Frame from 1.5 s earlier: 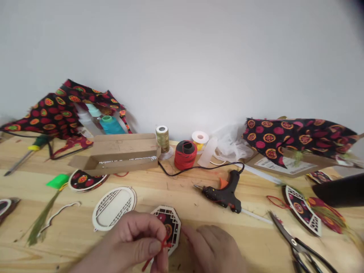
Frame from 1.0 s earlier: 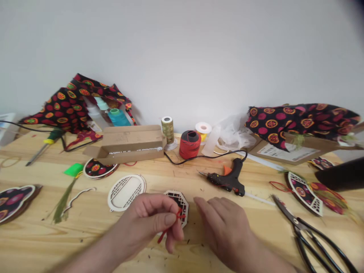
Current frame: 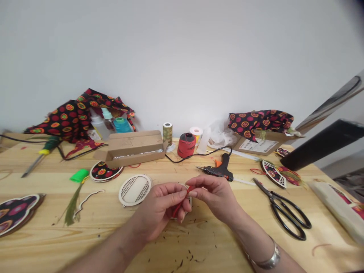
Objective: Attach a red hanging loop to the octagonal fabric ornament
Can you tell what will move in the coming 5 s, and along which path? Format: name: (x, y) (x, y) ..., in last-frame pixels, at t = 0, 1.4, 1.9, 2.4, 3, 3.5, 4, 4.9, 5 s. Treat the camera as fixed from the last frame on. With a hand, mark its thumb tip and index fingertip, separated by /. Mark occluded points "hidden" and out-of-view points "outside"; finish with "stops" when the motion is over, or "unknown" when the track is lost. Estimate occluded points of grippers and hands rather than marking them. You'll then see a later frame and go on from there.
red cord loop: (185, 195) (191, 190) (190, 184) (186, 185) (179, 182) (180, 182) (182, 183) (175, 176) (174, 176)
black scissors: (278, 203) (278, 203) (278, 203) (278, 203) (278, 203) (277, 201) (280, 211) (209, 181) (207, 184)
left hand: (189, 191)/(190, 200) (196, 197)/(194, 186) (187, 183)/(187, 188) (190, 188)/(191, 194) (187, 187)/(187, 191) (186, 187)/(185, 196) (183, 191)/(182, 195) (174, 182)/(173, 185) (174, 182)/(172, 185)
right hand: (189, 193)/(188, 187) (200, 180)/(202, 184) (204, 177)/(206, 182) (199, 210)/(187, 204) (202, 204)/(196, 200) (291, 215)/(287, 210) (276, 219)/(282, 227) (204, 189)/(210, 174) (203, 191)/(209, 176)

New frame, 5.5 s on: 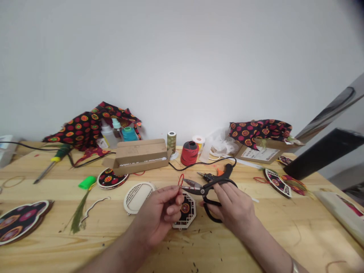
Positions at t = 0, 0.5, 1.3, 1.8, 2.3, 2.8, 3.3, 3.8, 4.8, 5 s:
red cord loop: (180, 184) (181, 184) (182, 183) (182, 183) (184, 185) (188, 188) (185, 187) (191, 191) (201, 197) (199, 200)
black scissors: (209, 193) (209, 193) (210, 195) (210, 195) (256, 206) (291, 214) stops
left hand: (181, 190)/(180, 195) (183, 190)/(180, 197) (185, 189)/(183, 200) (186, 189)/(185, 198) (188, 191)/(187, 201) (191, 194)/(190, 207) (190, 191)/(187, 204) (194, 195)/(192, 211) (201, 208)/(199, 223) (201, 207)/(196, 225)

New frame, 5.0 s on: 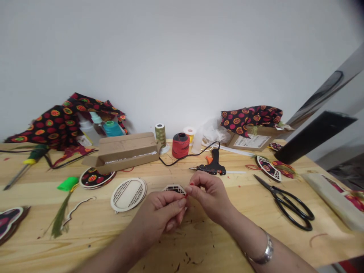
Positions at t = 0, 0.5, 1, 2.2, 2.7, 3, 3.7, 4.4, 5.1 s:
red cord loop: (188, 193) (185, 188) (186, 193) (186, 194) (186, 194) (185, 190) (182, 192) (180, 191) (180, 194)
left hand: (189, 200)/(184, 218) (185, 193)/(182, 211) (187, 197)/(188, 209) (186, 196)/(191, 207) (189, 197)/(189, 209) (183, 191)/(183, 202) (182, 191)/(182, 198) (178, 186)/(181, 193) (176, 194)/(180, 198)
right hand: (186, 186)/(193, 194) (180, 194)/(183, 194) (189, 184)/(191, 193) (186, 189)/(191, 195) (188, 186)/(192, 192) (191, 182)/(192, 186) (187, 192)/(182, 197) (181, 192)/(181, 197) (180, 199)/(177, 198)

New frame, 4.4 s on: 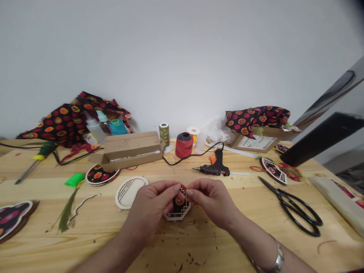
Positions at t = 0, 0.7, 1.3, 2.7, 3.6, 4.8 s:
left hand: (182, 185)/(184, 193) (179, 194)/(183, 198) (180, 193)/(182, 186) (185, 187)/(178, 205) (187, 190)/(193, 201) (189, 193)/(189, 204)
right hand: (185, 192)/(185, 197) (184, 199)/(181, 197) (187, 195)/(183, 202) (189, 195)/(180, 200) (189, 188)/(191, 194) (190, 189)/(190, 194)

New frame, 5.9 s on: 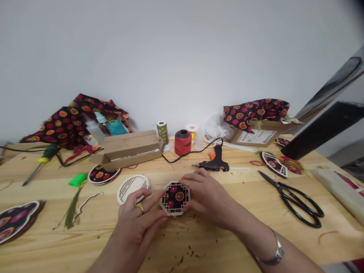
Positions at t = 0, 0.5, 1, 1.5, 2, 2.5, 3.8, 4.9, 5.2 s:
left hand: (161, 216)/(174, 211) (164, 214)/(173, 212) (162, 212)/(170, 214) (161, 214)/(169, 215) (158, 212)/(166, 212) (167, 216)/(178, 214) (175, 211)/(183, 215) (175, 210)/(182, 211) (174, 211)/(180, 212)
right hand: (183, 207)/(177, 188) (183, 205)/(179, 197) (183, 206)/(178, 195) (184, 205)/(176, 192) (194, 181)/(189, 182) (187, 189)/(192, 198) (185, 185)/(194, 197) (183, 192)/(193, 189) (181, 190)/(190, 191)

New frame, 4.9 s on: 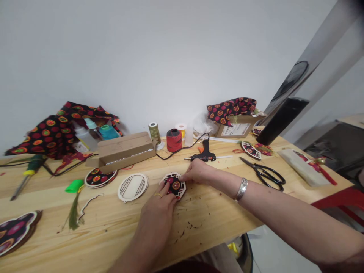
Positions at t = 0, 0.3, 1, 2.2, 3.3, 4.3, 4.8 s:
octagonal fabric ornament: (173, 187) (173, 187) (173, 186) (175, 168) (172, 171) (173, 175) (172, 174)
left hand: (173, 196)/(179, 197) (172, 197)/(177, 198) (170, 198)/(177, 198) (163, 161)/(167, 159) (168, 168)/(172, 170) stops
right hand: (178, 182)/(187, 178) (177, 181)/(184, 180) (177, 178)/(180, 181) (183, 163)/(181, 166) (179, 167)/(178, 171) unknown

